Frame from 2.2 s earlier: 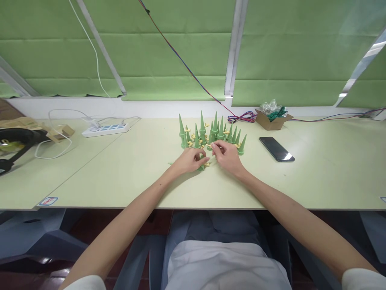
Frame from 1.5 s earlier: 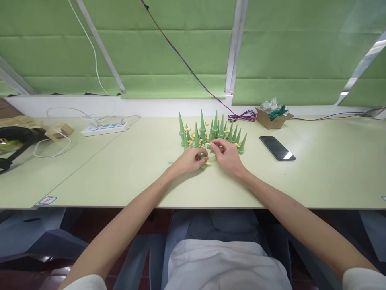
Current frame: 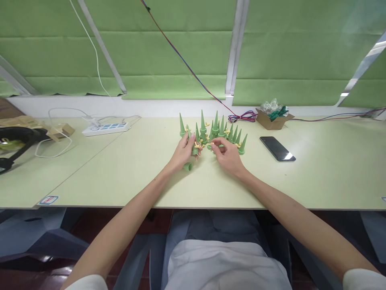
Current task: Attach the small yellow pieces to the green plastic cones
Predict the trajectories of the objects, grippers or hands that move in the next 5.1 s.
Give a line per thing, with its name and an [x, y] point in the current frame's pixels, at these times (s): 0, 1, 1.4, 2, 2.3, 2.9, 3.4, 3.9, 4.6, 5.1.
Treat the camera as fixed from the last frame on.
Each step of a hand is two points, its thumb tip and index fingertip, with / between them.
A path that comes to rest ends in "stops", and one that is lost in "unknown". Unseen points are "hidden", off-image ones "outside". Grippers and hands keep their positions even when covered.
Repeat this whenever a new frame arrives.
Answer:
small yellow screw cap: [212, 144] [208, 147] [206, 149] stops
left hand: [196, 133]/[196, 142] [205, 139]/[200, 146] [207, 141]/[200, 147] [208, 141]/[200, 148] [208, 142]/[200, 148] stops
right hand: [212, 144]/[211, 145] [208, 148]/[207, 149] [206, 150]/[205, 151] [205, 152]/[205, 152] [206, 151]/[206, 153] [207, 148]/[212, 157] [208, 147]/[214, 158] [208, 146]/[213, 158] [205, 151]/[207, 150] [206, 152]/[208, 154]

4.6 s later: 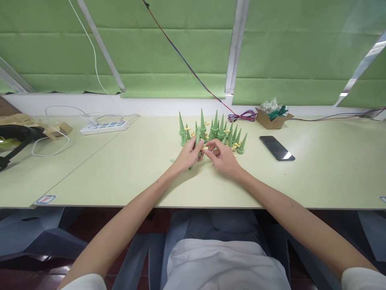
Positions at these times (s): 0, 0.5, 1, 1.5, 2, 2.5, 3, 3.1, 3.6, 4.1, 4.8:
right hand: [204, 150]/[207, 150] [205, 151]/[207, 153] [205, 151]/[206, 154] [205, 152]/[205, 152] [206, 152]/[207, 156] [204, 154]/[205, 152] [205, 153]/[208, 156] [205, 153]/[208, 157] [205, 152]/[209, 158] [206, 153]/[208, 154] [205, 153]/[207, 155]

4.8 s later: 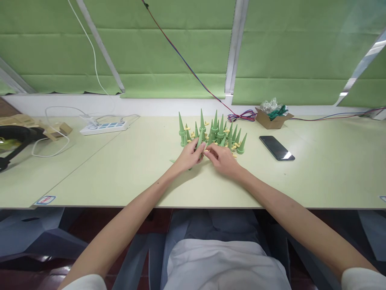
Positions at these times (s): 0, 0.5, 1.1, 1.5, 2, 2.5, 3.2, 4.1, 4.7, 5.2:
green plastic cone: [200, 143] [200, 143] [201, 143] [200, 143] [200, 143] [202, 143] [202, 143] [202, 142] [207, 145] [210, 148]

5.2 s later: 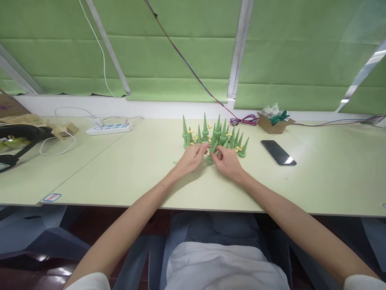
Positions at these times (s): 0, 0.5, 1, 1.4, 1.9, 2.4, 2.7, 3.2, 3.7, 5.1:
green plastic cone: [190, 169] [190, 169] [190, 169] [188, 168] [188, 166] [196, 150] [197, 157] [195, 166] stops
left hand: [208, 144]/[209, 154] [200, 137]/[203, 149] [191, 157]/[186, 164] [189, 161]/[185, 168] [191, 156]/[190, 161] [197, 143]/[199, 143] [198, 150]/[199, 151] [196, 159]/[199, 160] [197, 158]/[198, 160] [205, 153]/[204, 156]
right hand: [212, 153]/[214, 158] [213, 151]/[213, 155] [210, 157]/[208, 152] [205, 165]/[204, 165] [202, 157]/[199, 157] [205, 160]/[203, 162] [207, 161]/[204, 163] [206, 161]/[202, 158] [207, 162]/[203, 160] [207, 149]/[208, 152]

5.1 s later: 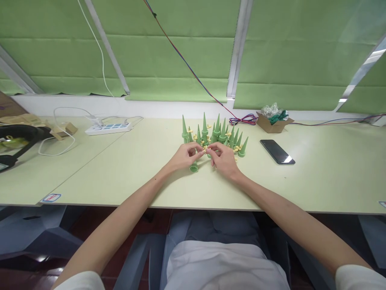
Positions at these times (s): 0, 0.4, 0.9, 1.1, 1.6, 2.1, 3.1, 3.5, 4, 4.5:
green plastic cone: [193, 165] [194, 166] [194, 165] [193, 165] [193, 166] [196, 159] [199, 159] [200, 159] [202, 158] [204, 149]
left hand: [205, 152]/[204, 155] [205, 151]/[204, 155] [205, 153]/[204, 156] [203, 153]/[201, 157] [200, 160]/[198, 162] [200, 152]/[201, 152] [201, 151]/[202, 151] [201, 151]/[202, 150] [203, 150]/[204, 149] [200, 143]/[199, 142]
right hand: [207, 149]/[207, 152] [207, 147]/[208, 150] [206, 149]/[209, 156] [208, 147]/[211, 155] [209, 148]/[211, 156] [205, 153]/[207, 159] [205, 155]/[208, 162] [205, 155]/[207, 162] [206, 154]/[209, 161] [208, 148]/[211, 156]

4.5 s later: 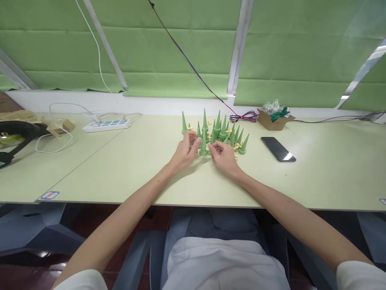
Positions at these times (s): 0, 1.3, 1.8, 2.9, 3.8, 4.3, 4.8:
left hand: [201, 140]/[199, 139] [209, 153]/[202, 157] [207, 154]/[204, 150] [207, 146]/[200, 154] [208, 154]/[207, 151] [203, 141]/[201, 152] [209, 153]/[202, 156]

